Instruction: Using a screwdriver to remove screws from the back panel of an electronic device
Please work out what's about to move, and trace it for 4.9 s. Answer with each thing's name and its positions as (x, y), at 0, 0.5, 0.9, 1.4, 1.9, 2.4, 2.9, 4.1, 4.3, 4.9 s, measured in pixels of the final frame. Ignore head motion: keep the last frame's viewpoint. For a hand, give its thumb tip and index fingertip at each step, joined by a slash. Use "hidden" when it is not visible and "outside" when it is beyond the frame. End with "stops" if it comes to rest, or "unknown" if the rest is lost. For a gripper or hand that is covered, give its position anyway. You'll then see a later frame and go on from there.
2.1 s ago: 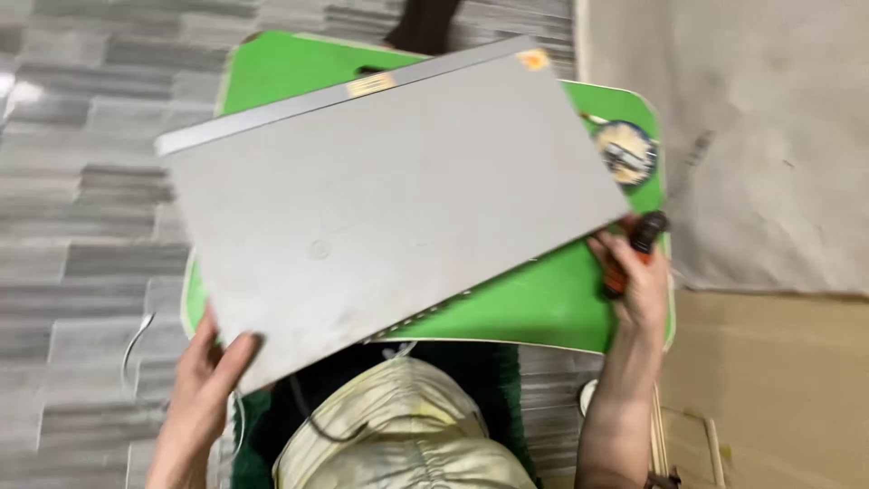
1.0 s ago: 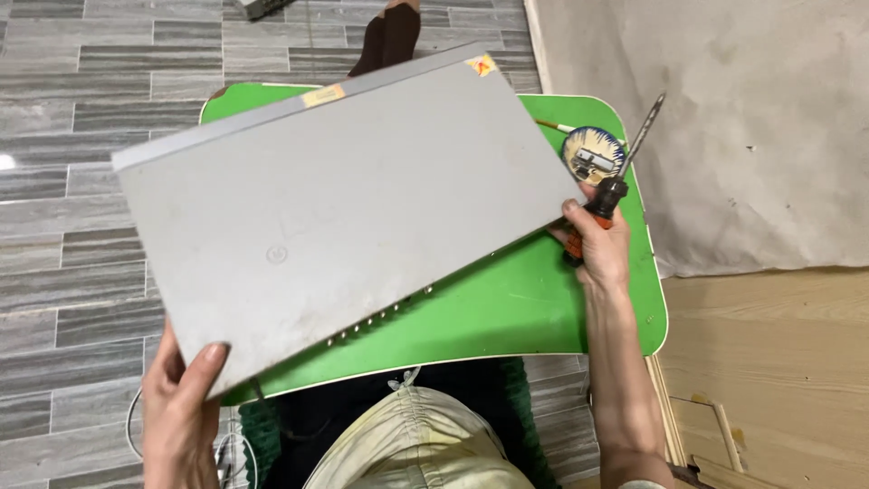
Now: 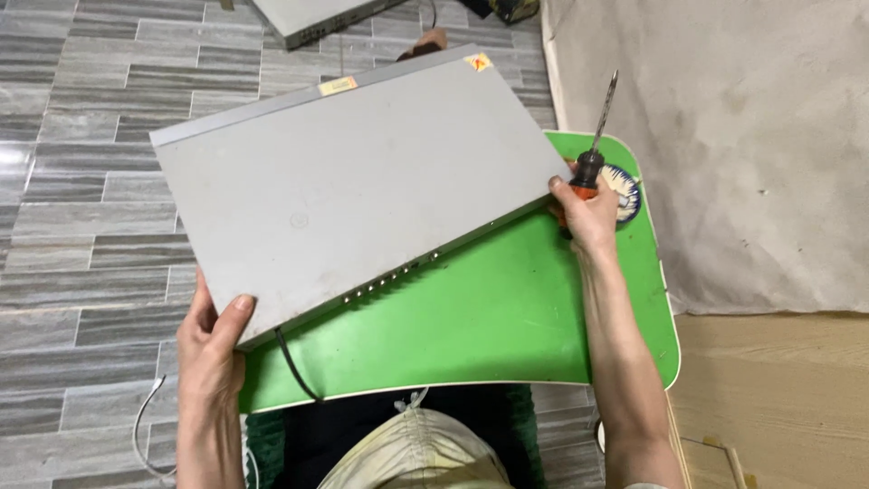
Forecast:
grey DVD player: (353, 190) (355, 188) (368, 180) (374, 187) stops
orange and black screwdriver: (589, 164) (580, 162) (582, 165) (708, 184) (659, 182) (646, 211) (582, 231) (615, 213) stops
blue-rimmed ceramic dish: (621, 193) (621, 193) (621, 193) (621, 193) (605, 196) (616, 238) (579, 270) (569, 272) stops
small grey metal bar: (610, 194) (610, 194) (610, 194) (610, 194) (610, 194) (593, 240) (548, 271) (573, 250) (572, 256) (577, 257)
left hand: (248, 299)/(220, 254) (244, 280)/(208, 253) (239, 280)/(213, 280) (252, 312)/(217, 285) (489, 341)/(505, 334) (527, 315)/(539, 303) (547, 292)/(541, 274) (549, 285)/(555, 270) (558, 284)/(561, 278) (535, 271)/(539, 266)
right hand: (553, 181)/(568, 165) (548, 179)/(562, 178) (553, 183)/(568, 191) (681, 194)/(688, 199) (631, 192)/(642, 204) (627, 239)/(630, 231) (581, 264)/(582, 257) (592, 248)/(600, 228) (592, 253)/(597, 233) (597, 254)/(602, 235)

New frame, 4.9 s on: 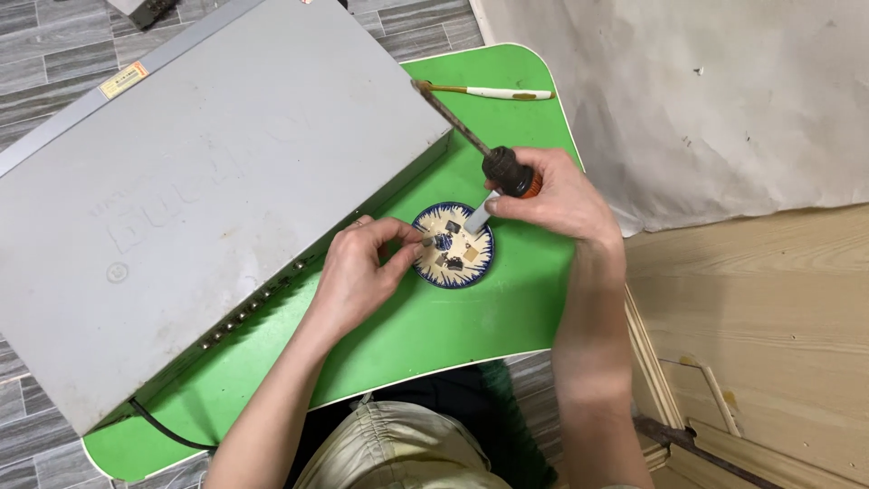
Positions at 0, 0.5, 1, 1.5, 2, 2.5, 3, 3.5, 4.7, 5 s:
orange and black screwdriver: (500, 164) (465, 200) (494, 170) (500, 164) (501, 164) (509, 155) (509, 164) (500, 167) (456, 256) (432, 334)
small grey metal bar: (481, 215) (467, 242) (477, 214) (480, 210) (482, 208) (489, 202) (483, 211) (481, 214) (446, 251) (446, 251)
left hand: (416, 253)/(420, 246) (404, 245)/(408, 239) (396, 239)/(401, 236) (410, 251)/(412, 252) (455, 243)/(456, 244) (460, 221)/(464, 226) (462, 227)/(457, 229) (436, 242)/(434, 241) (377, 280)/(386, 261) (307, 274)/(320, 253)
right hand: (490, 213)/(490, 189) (475, 236)/(473, 219) (494, 210)/(497, 193) (494, 207)/(495, 187) (496, 207)/(496, 184) (497, 196)/(501, 177) (495, 204)/(503, 188) (494, 212)/(500, 191) (425, 298)/(440, 278) (436, 364)/(426, 334)

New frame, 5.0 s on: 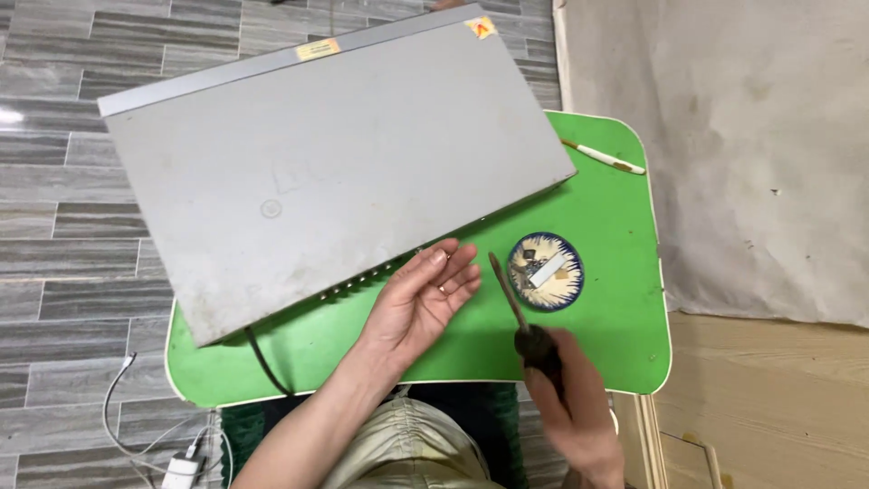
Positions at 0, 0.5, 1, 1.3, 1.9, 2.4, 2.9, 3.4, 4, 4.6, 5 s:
grey DVD player: (333, 170) (333, 170) (333, 170) (333, 170) (333, 170) (371, 146) (353, 148) (359, 155) (370, 171) (377, 169) (358, 169)
orange and black screwdriver: (532, 342) (484, 356) (473, 371) (447, 379) (404, 381) (352, 390) (247, 455) (262, 458) (284, 444) (292, 457) (309, 467)
small screw: hidden (423, 269) (404, 292) (385, 296) (380, 287) (347, 285) (220, 348) (238, 356) (277, 353) (272, 363) (282, 368)
left hand: (444, 259)/(456, 244) (415, 270)/(428, 255) (395, 292)/(415, 280) (377, 312)/(394, 281) (125, 287)/(76, 249) (182, 157)/(146, 148) (189, 213)/(196, 214) (198, 229)/(196, 235) (197, 297)/(219, 267) (241, 351)/(247, 294) (252, 339)/(255, 314)
right hand: (532, 369)/(525, 341) (482, 388)/(491, 357) (471, 400)/(482, 363) (449, 406)/(441, 380) (407, 407)/(385, 387) (350, 420)/(334, 407) (247, 484)/(242, 476) (266, 486)/(260, 479) (283, 470)/(275, 455) (296, 485)/(286, 474) outside/(303, 485)

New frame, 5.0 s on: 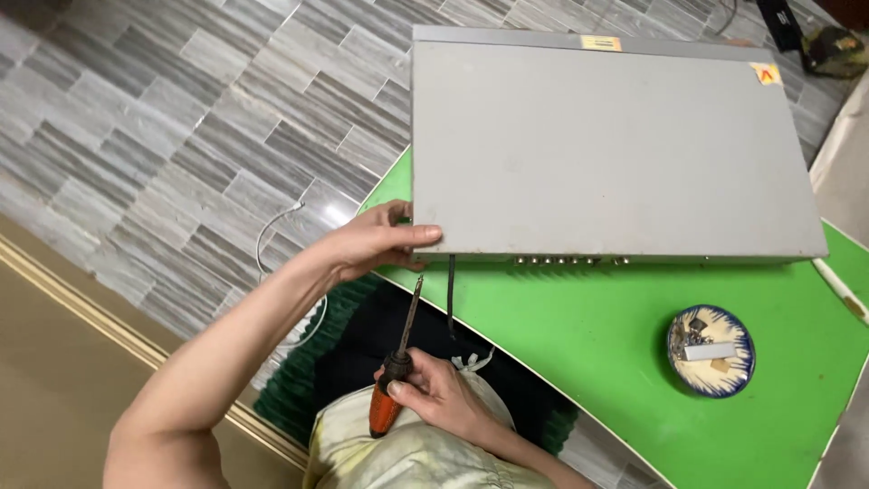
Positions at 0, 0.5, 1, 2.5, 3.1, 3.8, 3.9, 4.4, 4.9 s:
grey DVD player: (604, 149) (603, 152) (603, 150) (606, 145) (611, 142) (602, 144) (602, 144) (576, 159) (570, 160)
orange and black screwdriver: (398, 364) (396, 363) (395, 360) (415, 349) (418, 347) (423, 351) (433, 347) (439, 355) (425, 358)
small screw: (422, 276) (419, 275) (418, 266) (421, 252) (422, 251) (420, 255) (422, 254) (414, 267) (417, 268)
left hand: (435, 235)/(433, 220) (445, 233)/(431, 221) (443, 233)/(421, 226) (445, 221)/(432, 217) (424, 214)/(409, 262) (414, 301)/(408, 316) (382, 232)/(380, 214) (406, 244)/(464, 201) (414, 248)/(461, 204)
right hand: (392, 385)/(385, 374) (389, 385)/(383, 374) (390, 379)/(383, 371) (413, 394)/(401, 365) (425, 361)/(392, 357) (429, 381)/(413, 364) (443, 376)/(421, 364) (429, 405)/(451, 363) (449, 378)/(421, 361)

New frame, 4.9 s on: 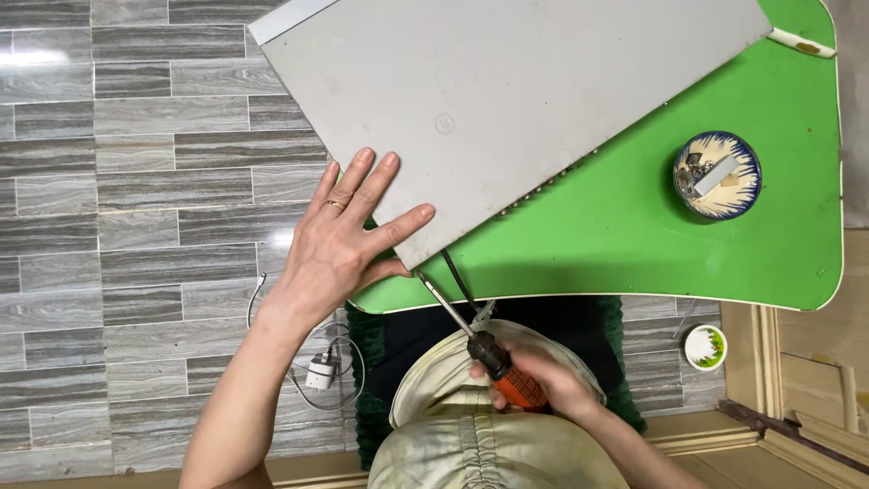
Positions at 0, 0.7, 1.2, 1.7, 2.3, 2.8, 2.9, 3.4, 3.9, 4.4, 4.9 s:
left hand: (411, 271)/(431, 209) (412, 272)/(428, 211) (411, 273)/(425, 211) (413, 272)/(424, 217) (419, 274)/(424, 215) (421, 275)/(425, 218) (421, 275)/(425, 218) (422, 277)/(425, 218) (419, 275)/(424, 218) (430, 280)/(425, 219) (430, 279)/(424, 217)
right hand: (515, 351)/(478, 349) (499, 382)/(493, 353) (508, 372)/(492, 349) (510, 365)/(475, 351) (512, 361)/(491, 360) (508, 342)/(482, 370) (504, 381)/(485, 354) (513, 354)/(495, 333) (503, 367)/(498, 352) (516, 329)/(482, 349) (511, 332)/(496, 370)

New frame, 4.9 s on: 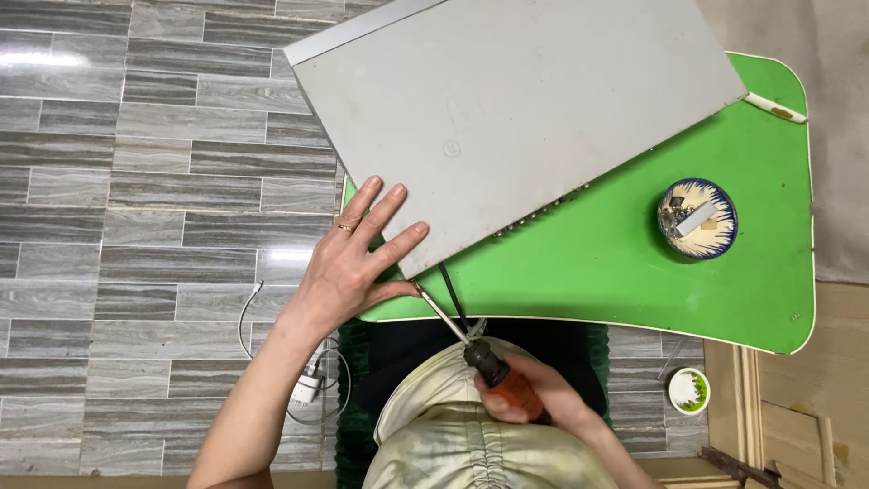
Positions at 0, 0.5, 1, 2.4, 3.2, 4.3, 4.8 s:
grey DVD player: (509, 117) (515, 120) (510, 117) (502, 92) (500, 95) (509, 99) (509, 98)
orange and black screwdriver: (478, 353) (472, 356) (470, 356) (455, 340) (460, 339) (455, 342) (451, 344)
small screw: (415, 284) (412, 284) (413, 285) (403, 259) stops
left hand: (424, 289)/(423, 228) (403, 272)/(424, 231) (399, 282)/(407, 224) (402, 184)/(341, 122) (397, 188)/(397, 157) stops
right hand: (497, 351)/(480, 388) (490, 390)/(480, 376) (489, 382)/(468, 384) (476, 354)/(454, 352) (476, 369)/(457, 350) (470, 381)/(459, 377) (470, 378)/(451, 354)

